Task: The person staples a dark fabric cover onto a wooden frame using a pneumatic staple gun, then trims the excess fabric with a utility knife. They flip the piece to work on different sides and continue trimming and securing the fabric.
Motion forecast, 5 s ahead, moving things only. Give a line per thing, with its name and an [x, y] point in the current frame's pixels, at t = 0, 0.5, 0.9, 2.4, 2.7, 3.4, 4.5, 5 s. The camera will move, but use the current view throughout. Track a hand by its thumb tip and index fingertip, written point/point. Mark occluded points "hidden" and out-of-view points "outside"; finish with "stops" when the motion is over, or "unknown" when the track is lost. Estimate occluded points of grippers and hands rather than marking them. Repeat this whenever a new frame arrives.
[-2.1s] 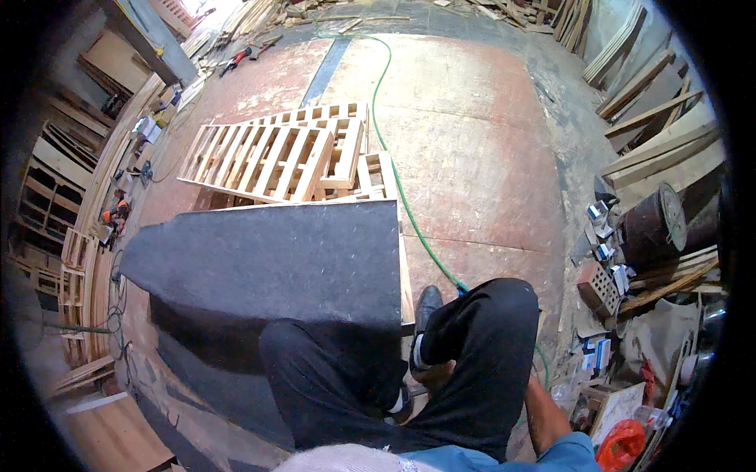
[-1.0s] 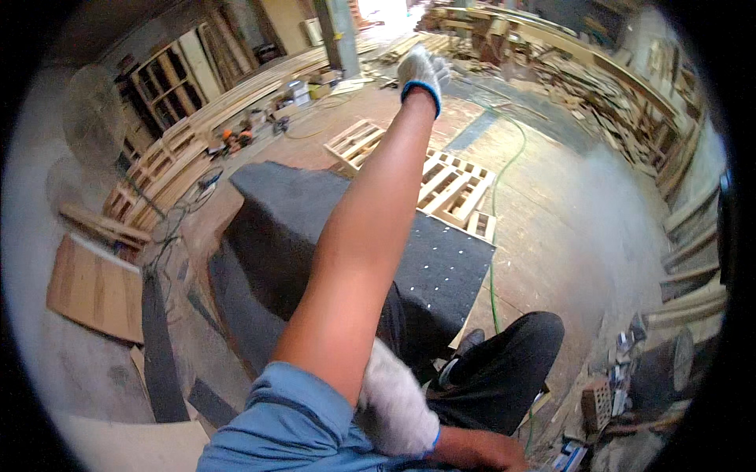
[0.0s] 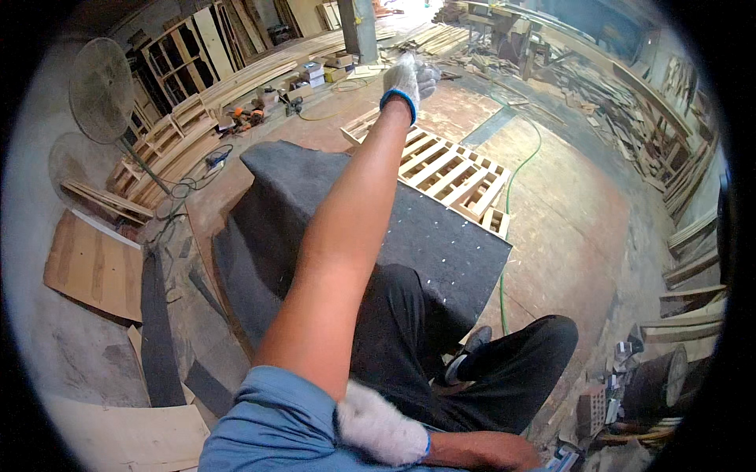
blue utility knife: hidden hidden [538, 359] hidden hidden [609, 341] [508, 328] [497, 342]
dark gray fabric cover: [301, 218] [301, 218] [301, 218] [301, 218] [301, 218] [301, 218] [405, 253] [399, 258]
left hand: [404, 53]/[421, 64] [407, 111]/[417, 120] [414, 230]/[419, 228] [496, 300]/[480, 297] [483, 309]/[481, 308] [500, 415]/[523, 409] [462, 329]/[461, 335] [460, 344]/[465, 350]
right hand: [331, 407]/[312, 385] [338, 391]/[320, 398] [567, 380]/[560, 378] [493, 372]/[492, 379] [499, 378]/[494, 384] [621, 339]/[608, 315] [503, 332]/[503, 329] [488, 343]/[490, 349]

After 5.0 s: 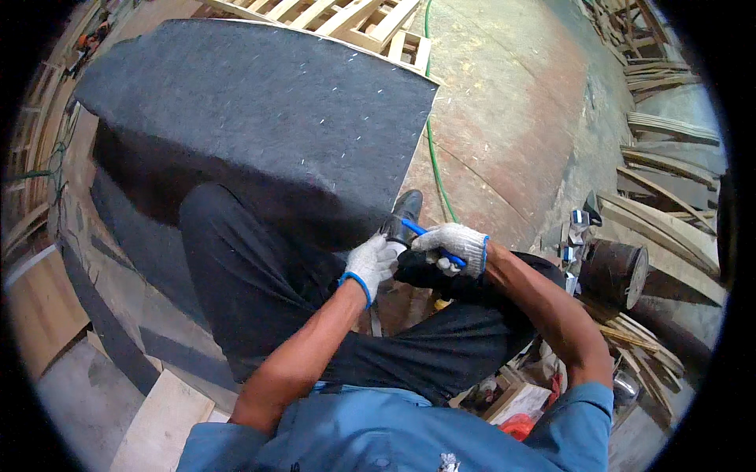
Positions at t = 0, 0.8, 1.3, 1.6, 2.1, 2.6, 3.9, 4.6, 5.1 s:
blue utility knife: [430, 240] [442, 216] [436, 173] [417, 192] [432, 221] [413, 226] [417, 222] [416, 219] [411, 217]
dark gray fabric cover: [260, 136] [238, 127] [204, 113] [204, 113] [253, 132] [262, 135] [270, 138] [265, 144] [265, 144]
fabric-covered wooden frame: [301, 124] [279, 112] [285, 114] stops
left hand: [380, 234]/[389, 239] [332, 177]/[339, 179] [283, 128]/[271, 103] [244, 139]/[243, 102] [376, 235]/[357, 238] [380, 225]/[372, 244] [376, 226]/[383, 227] stops
right hand: [416, 243]/[421, 251] [421, 209]/[420, 217] [418, 174]/[417, 176] [404, 194]/[404, 194] [431, 240]/[435, 242] [416, 244]/[413, 242] [417, 239]/[420, 242] [423, 235]/[423, 236] [414, 232]/[417, 235]

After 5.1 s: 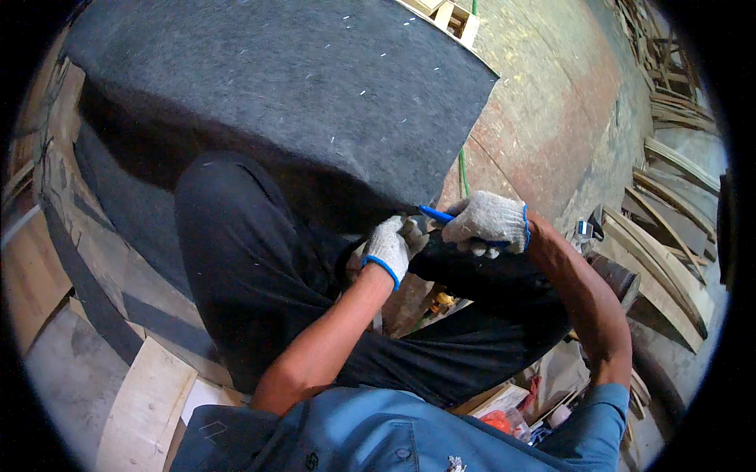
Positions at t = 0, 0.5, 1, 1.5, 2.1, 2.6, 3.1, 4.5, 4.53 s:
blue utility knife: [446, 219] [448, 215] [489, 179] [483, 44] [467, 64] [482, 146] [465, 170] [517, 116] [510, 114]
dark gray fabric cover: [283, 106] [281, 89] [219, 73] [242, 59] [229, 59] [239, 76] [260, 75] [235, 94] [230, 97]
fabric-covered wooden frame: [331, 94] [331, 94] [331, 94] [301, 50] [284, 55] [299, 84] [313, 80] [307, 53] [305, 56]
left hand: [396, 217]/[403, 219] [401, 216]/[411, 219] [413, 193]/[421, 197] [287, 139]/[278, 138] [268, 103]/[252, 132] [266, 135]/[274, 154] [332, 169]/[328, 181] [225, 323]/[224, 325] [214, 328]/[216, 328]
right hand: [450, 238]/[449, 238] [454, 237]/[451, 235] [490, 200]/[493, 209] [467, 43]/[478, 60] [459, 67]/[467, 85] [481, 127]/[473, 132] [475, 142]/[457, 133] [502, 83]/[483, 78] [495, 78]/[475, 74]

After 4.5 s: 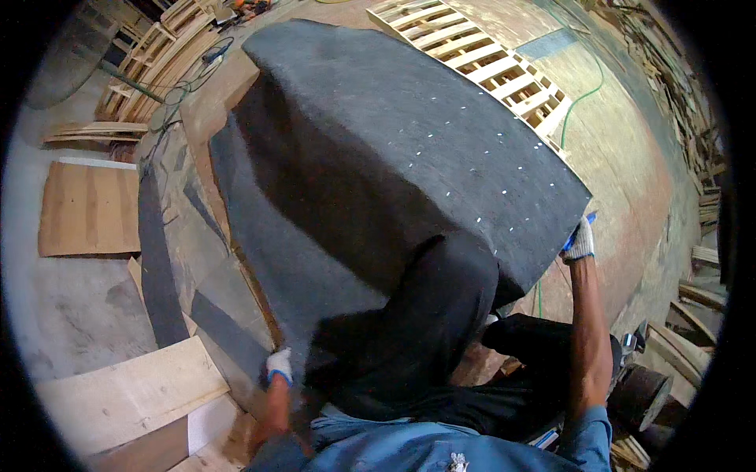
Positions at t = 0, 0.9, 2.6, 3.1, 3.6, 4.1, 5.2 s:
blue utility knife: [578, 234] [567, 208] [655, 301] [558, 303] hidden hidden [521, 106]
dark gray fabric cover: [390, 177] [436, 182] [545, 194] [453, 157] [418, 147] [414, 141] [449, 158]
fabric-covered wooden frame: [449, 165] [470, 175] [529, 250] [425, 185] [402, 175] [410, 179] [435, 182]
left hand: [284, 351]/[284, 352] [274, 88]/[288, 96] [650, 66]/[640, 47] [288, 131]/[284, 140] [273, 96]/[277, 107] [260, 99]/[273, 94] [424, 234]/[423, 204]
right hand: [571, 205]/[558, 201] [562, 182]/[553, 178] [659, 283]/[650, 287] [560, 280]/[550, 285] [557, 272]/[541, 262] [568, 278]/[555, 277] [527, 128]/[533, 134]

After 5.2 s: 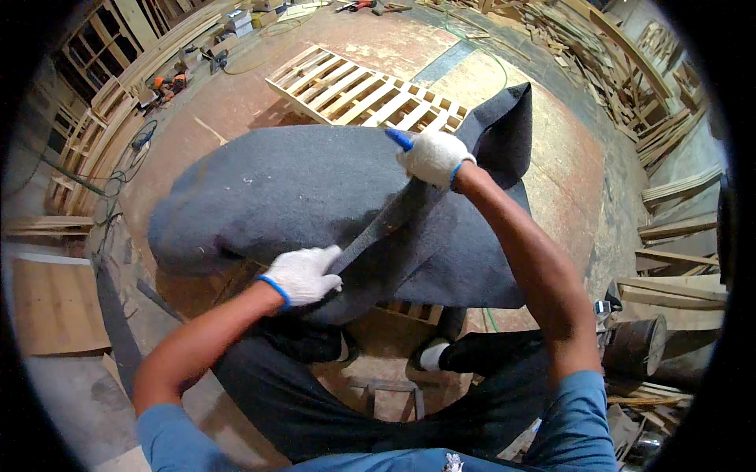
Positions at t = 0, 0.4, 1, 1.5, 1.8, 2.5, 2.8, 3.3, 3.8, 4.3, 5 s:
blue utility knife: [405, 143] [500, 230] [408, 130] [414, 128] [455, 122] [529, 140] [584, 168] [570, 202] [598, 205] [504, 156] [452, 275]
dark gray fabric cover: [348, 212] [368, 212] [339, 205] [314, 206] [321, 206] [325, 215] [354, 193] [358, 227] [364, 225] [349, 256] [332, 265]
left hand: [344, 286]/[338, 260] [411, 364]/[419, 347] [422, 333]/[416, 327] [423, 331]/[412, 329] [411, 342]/[403, 337] [409, 327]/[402, 325] [411, 296]/[408, 282] [372, 128]/[364, 121] [374, 112]/[362, 119] [305, 286]/[300, 292] [299, 221]/[295, 204]
right hand: [415, 161]/[424, 165] [491, 245]/[502, 253] [398, 131]/[411, 134] [400, 135]/[407, 140] [440, 127]/[448, 122] [518, 140]/[530, 146] [564, 173]/[567, 177] [558, 198]/[560, 195] [567, 204]/[569, 208] [487, 162]/[485, 162] [433, 265]/[438, 276]

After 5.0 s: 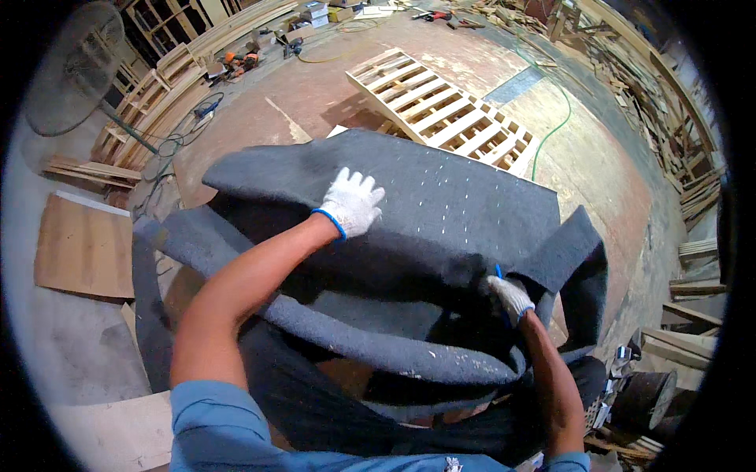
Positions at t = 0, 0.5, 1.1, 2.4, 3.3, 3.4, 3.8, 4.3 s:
blue utility knife: [503, 290] [469, 262] [398, 171] [372, 149] [375, 140] [376, 137] [372, 144] [362, 170]
dark gray fabric cover: [396, 260] [377, 243] [362, 227] [355, 225] [358, 230] [358, 228] [363, 230] [366, 239]
left hand: [374, 211]/[373, 194] [350, 188]/[339, 168] [343, 134]/[341, 130] [350, 130]/[348, 132] [354, 131]/[349, 131] [355, 130]/[348, 131] [354, 127]/[349, 127] [351, 124]/[345, 123]
right hand: [488, 278]/[489, 289] [461, 239]/[455, 256] [388, 162]/[391, 163] [363, 144]/[367, 136] [363, 140]/[366, 141] [365, 141]/[366, 142] [360, 147]/[364, 146] [349, 174]/[352, 175]

